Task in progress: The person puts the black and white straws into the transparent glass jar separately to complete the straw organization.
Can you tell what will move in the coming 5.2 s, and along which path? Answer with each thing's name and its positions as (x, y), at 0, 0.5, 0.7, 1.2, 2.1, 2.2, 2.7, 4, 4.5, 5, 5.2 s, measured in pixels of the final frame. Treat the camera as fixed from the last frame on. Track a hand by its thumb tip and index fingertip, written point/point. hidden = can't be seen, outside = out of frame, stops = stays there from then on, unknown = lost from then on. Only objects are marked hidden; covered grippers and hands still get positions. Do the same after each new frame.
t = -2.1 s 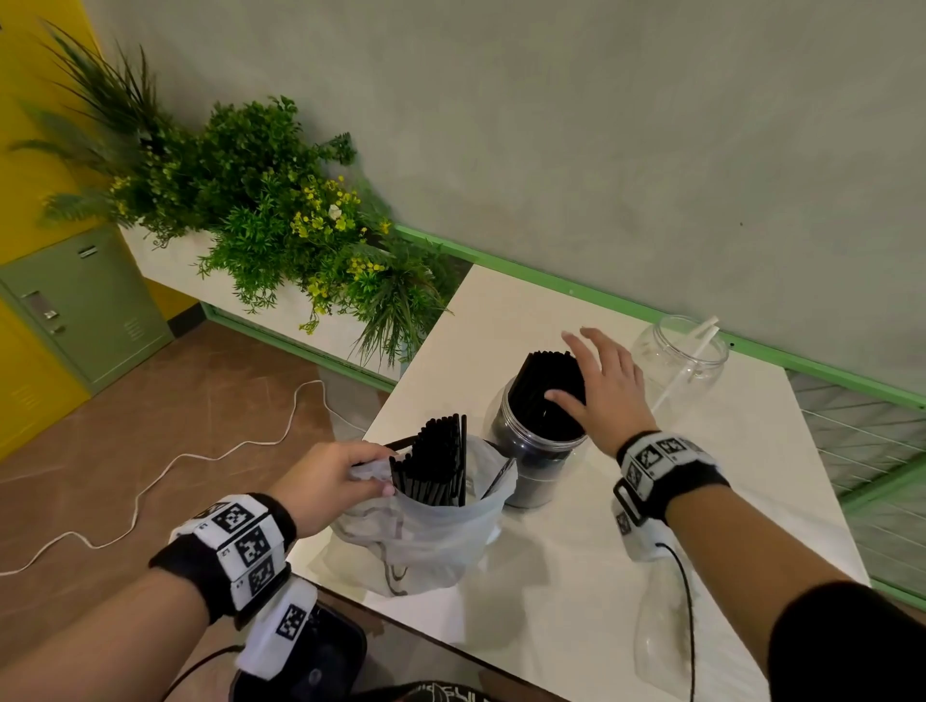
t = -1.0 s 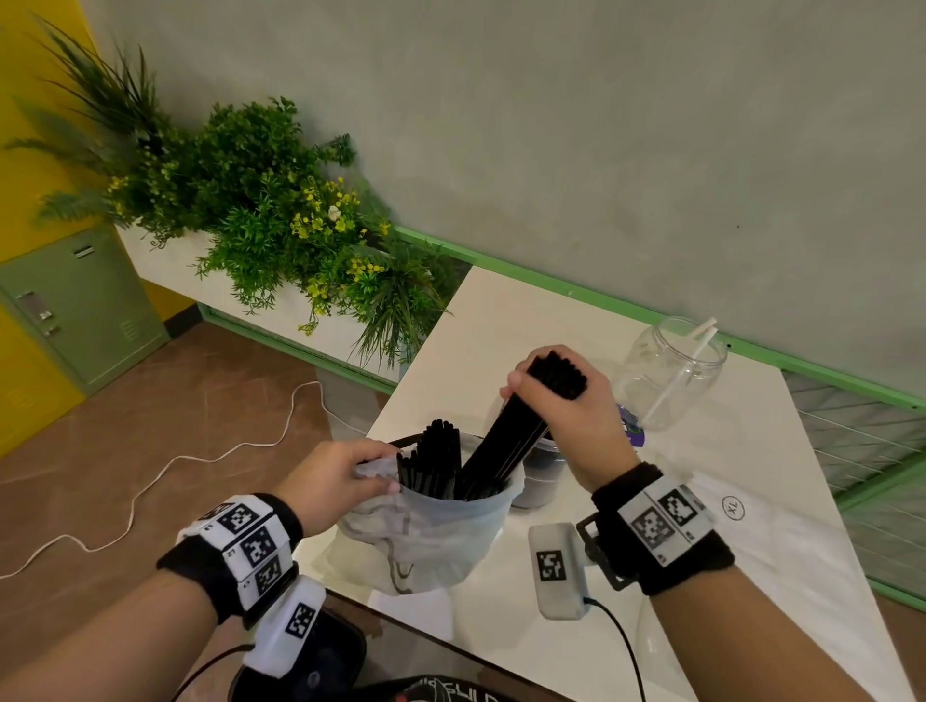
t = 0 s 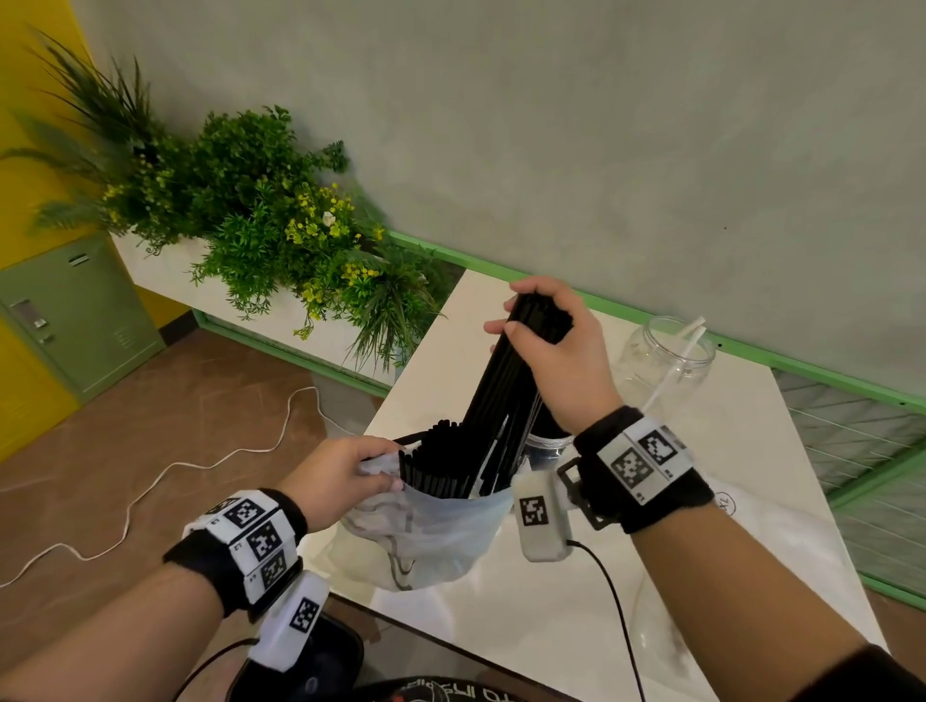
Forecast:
bunch of black straws: (517, 391) (558, 370) (574, 366) (613, 342) (601, 354) (610, 355) (596, 380) (553, 401) (545, 406) hidden hidden
left hand: (402, 483)/(417, 466) (400, 481)/(409, 457) (398, 479)/(407, 455) (397, 476)/(408, 453) (397, 479)/(406, 454) (396, 479)/(404, 453) (392, 480)/(401, 456) (401, 474)/(407, 445) stops
right hand: (511, 328)/(511, 296) (586, 290)/(603, 257) (617, 290)/(640, 258) (680, 289)/(709, 272) (646, 309)/(671, 285) (662, 309)/(691, 290) (633, 335)/(643, 323) (554, 372)/(550, 347) (542, 383)/(555, 355) (592, 374)/(584, 364) (588, 376)/(581, 365)

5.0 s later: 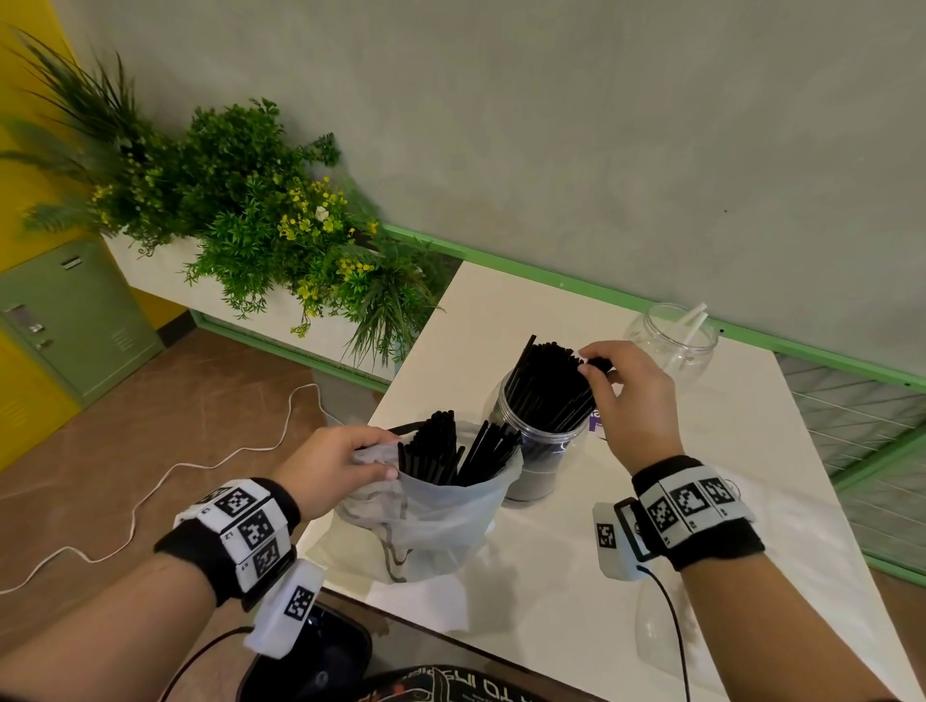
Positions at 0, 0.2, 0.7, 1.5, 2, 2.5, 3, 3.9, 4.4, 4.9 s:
right hand: (592, 366)/(583, 355) (588, 368)/(581, 357) (525, 394)/(511, 364) (526, 409)/(503, 377) (532, 425)/(506, 404) (565, 328)/(550, 316) (571, 380)/(557, 375) (525, 379)/(511, 388) (545, 355)/(542, 355) (563, 409)/(587, 368)

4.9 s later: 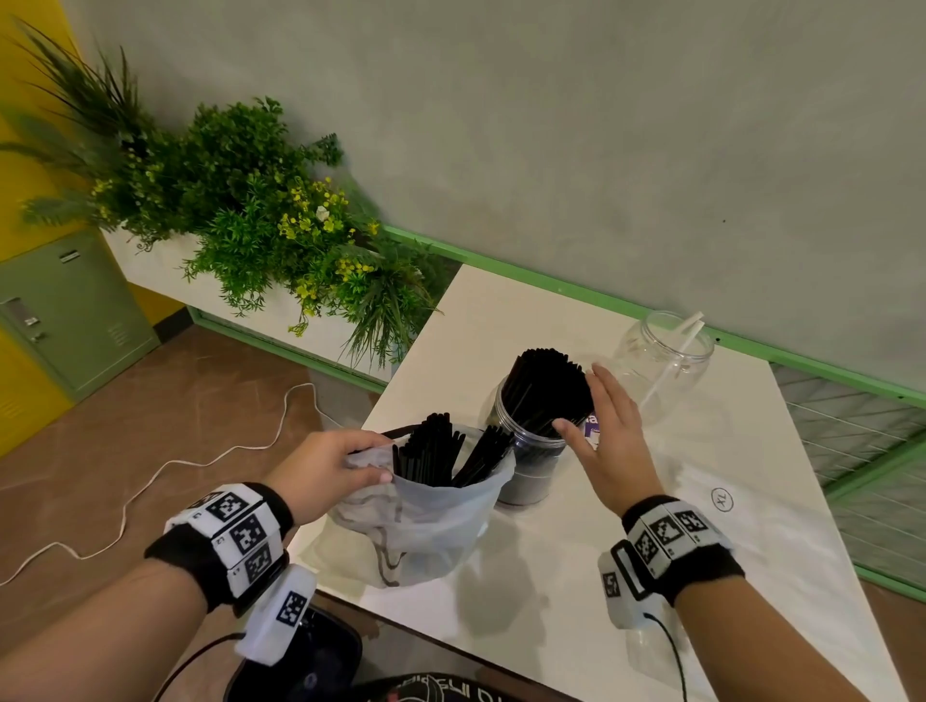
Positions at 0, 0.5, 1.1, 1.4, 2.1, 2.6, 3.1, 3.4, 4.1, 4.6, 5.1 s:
translucent white plastic bag: (414, 522) (413, 524) (413, 522) (413, 519) (414, 519) (420, 523) (418, 524) (421, 530) (414, 542) (427, 540) (442, 533)
thick bunch of black straws: (441, 459) (441, 460) (440, 458) (437, 456) (439, 455) (445, 457) (445, 459) (449, 467) (451, 474) (462, 466) (502, 479)
left hand: (389, 473)/(393, 444) (391, 474)/(395, 443) (391, 474)/(396, 444) (388, 470)/(394, 443) (388, 472)/(395, 445) (396, 476)/(403, 450) (394, 478)/(402, 454) (395, 487)/(403, 468) (417, 499)/(428, 474) (423, 489)/(441, 473) (416, 493)/(427, 468)
right hand: (559, 415)/(584, 374) (573, 414)/(561, 395) (505, 400)/(540, 338) (536, 361)/(547, 345) (512, 397)/(511, 364) (503, 357)/(520, 360) (525, 408)/(522, 412) (485, 485)/(507, 445) (405, 505)/(441, 416) (433, 463)/(451, 417) (504, 449)/(503, 446)

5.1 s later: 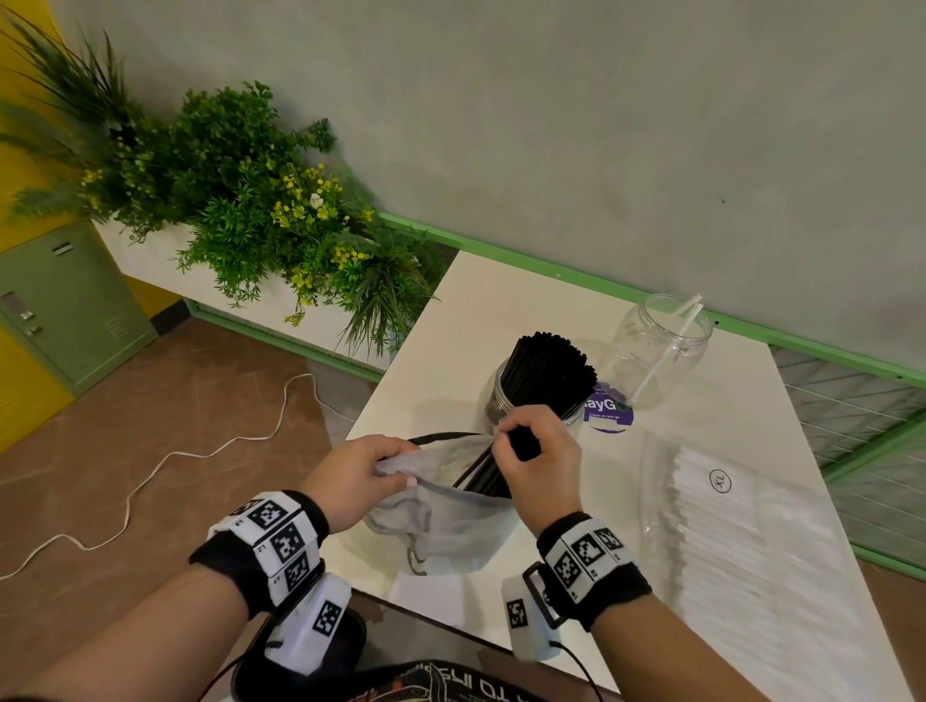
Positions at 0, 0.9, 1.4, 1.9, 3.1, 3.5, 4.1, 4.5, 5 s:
translucent white plastic bag: (440, 517) (472, 543) (487, 538) (494, 568) (490, 541) (498, 534) (479, 532) stops
thick bunch of black straws: (499, 463) (531, 460) (547, 472) (548, 478) (589, 456) (658, 392) (606, 324) (587, 327) (571, 337)
left hand: (414, 478)/(424, 454) (436, 502)/(481, 471) (477, 499)/(488, 439) (490, 501)/(530, 463) (471, 584)/(487, 530) (463, 566)/(471, 547) (475, 407)/(513, 377) (463, 408)/(512, 376) (484, 393)/(497, 351)
right hand: (501, 433)/(500, 430) (511, 443)/(548, 423) (532, 452)/(572, 434) (524, 457)/(566, 432) (581, 426)/(619, 416) (663, 347)/(691, 342) (626, 271)/(665, 264) (593, 275)/(634, 260) (566, 297)/(599, 283)

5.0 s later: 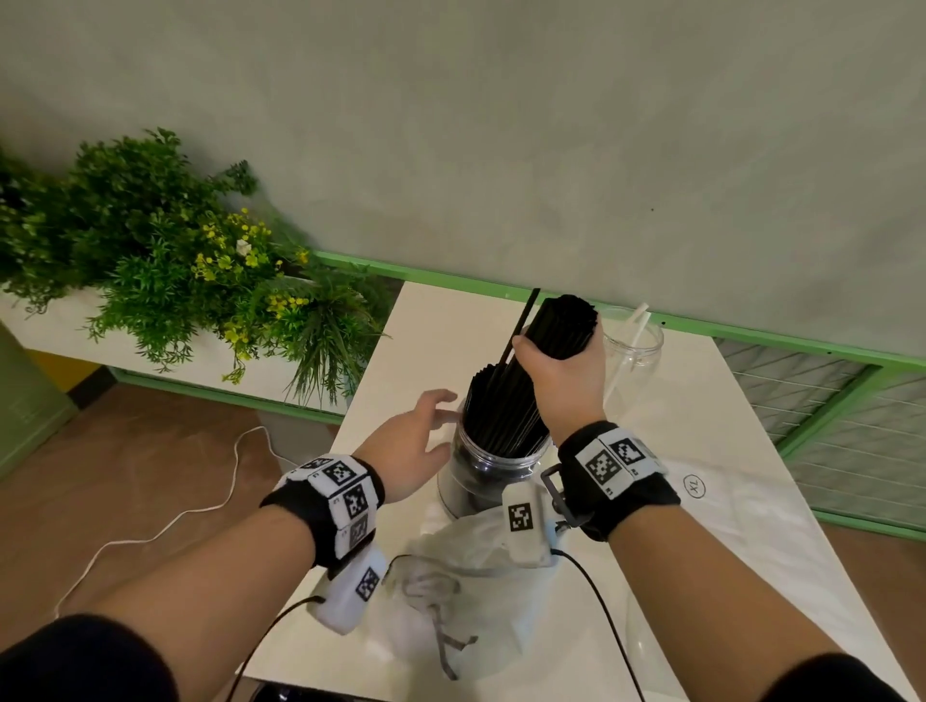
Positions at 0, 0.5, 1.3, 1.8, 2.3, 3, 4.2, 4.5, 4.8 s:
thick bunch of black straws: (531, 376) (532, 385) (528, 395) (539, 401) (538, 409) (521, 422) hidden hidden hidden
left hand: (448, 445)/(456, 396) (516, 409)/(500, 371) (490, 369)/(485, 389) (494, 374)/(504, 322) (498, 397)/(514, 379) (513, 434)/(513, 410) unknown
right hand: (520, 335)/(551, 317) (511, 347)/(545, 331) (522, 360)/(537, 340) (535, 363)/(546, 344) (554, 367)/(603, 318) (529, 407)/(523, 376) unknown

